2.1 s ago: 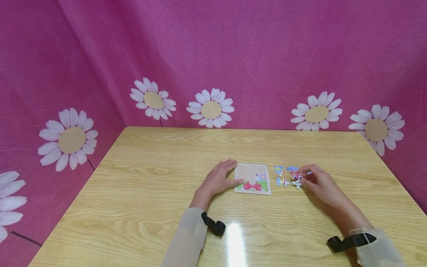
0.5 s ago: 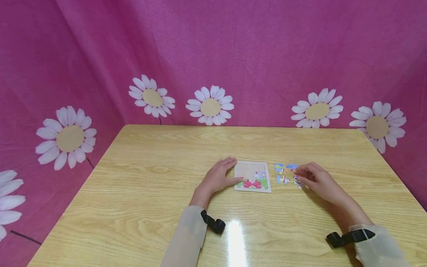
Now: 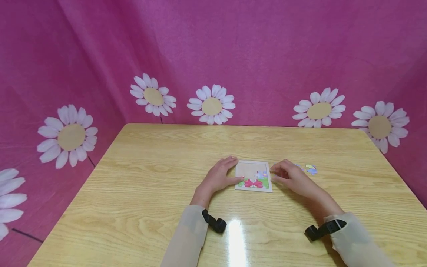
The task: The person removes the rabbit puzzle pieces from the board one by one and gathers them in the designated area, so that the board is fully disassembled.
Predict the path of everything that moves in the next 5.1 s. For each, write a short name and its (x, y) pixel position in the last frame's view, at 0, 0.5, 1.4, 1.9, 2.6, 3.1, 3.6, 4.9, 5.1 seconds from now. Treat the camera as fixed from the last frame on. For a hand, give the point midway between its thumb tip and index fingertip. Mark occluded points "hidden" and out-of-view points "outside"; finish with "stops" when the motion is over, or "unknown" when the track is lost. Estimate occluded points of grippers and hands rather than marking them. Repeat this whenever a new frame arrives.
light blue and white puzzle piece: (262, 174) (261, 175) (262, 174) (263, 175) (262, 176) (264, 174) (277, 174) (313, 179) (316, 180)
right hand: (272, 173) (266, 173) (267, 172) (267, 173) (268, 173) (268, 171) (281, 171) (318, 175) (320, 175)

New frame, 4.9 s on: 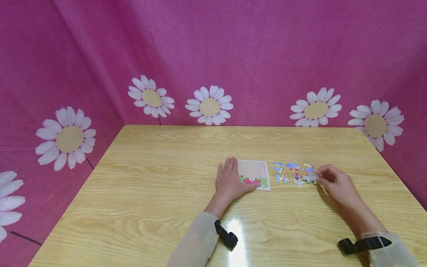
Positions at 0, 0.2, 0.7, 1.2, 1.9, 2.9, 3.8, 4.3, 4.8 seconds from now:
right hand: (315, 174) (317, 174) (318, 174) (315, 175) (307, 172) (250, 176) (245, 177) (246, 175) (248, 174)

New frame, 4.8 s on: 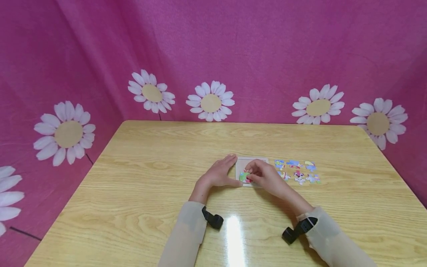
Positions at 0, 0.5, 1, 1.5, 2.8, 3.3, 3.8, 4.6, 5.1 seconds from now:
green and red corner puzzle piece: (245, 177) (245, 177) (262, 179) (276, 183) (287, 191) stops
right hand: (249, 172) (249, 171) (264, 173) (278, 178) (286, 185) (275, 180) (258, 177) stops

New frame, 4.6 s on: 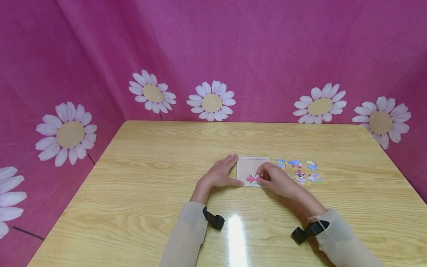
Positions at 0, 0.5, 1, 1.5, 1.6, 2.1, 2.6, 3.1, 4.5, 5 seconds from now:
red and white puzzle piece: (254, 178) (254, 178) (257, 179) (273, 182) (278, 183) (293, 187) (303, 190) (305, 191) hidden hidden
right hand: (258, 175) (260, 175) (263, 175) (279, 178) (283, 179) (297, 183) (307, 185) (309, 186) (277, 177) (264, 175)

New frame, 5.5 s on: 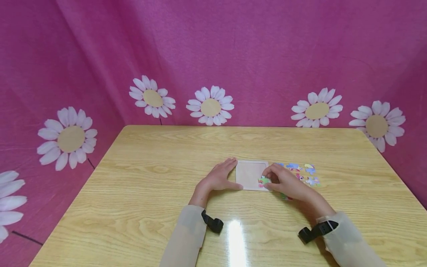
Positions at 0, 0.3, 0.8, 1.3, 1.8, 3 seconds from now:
green and red corner puzzle piece: (264, 182) (264, 182) (266, 182) (283, 183) (306, 188) hidden
right hand: (264, 179) (266, 177) (269, 176) (286, 177) (308, 181) unknown

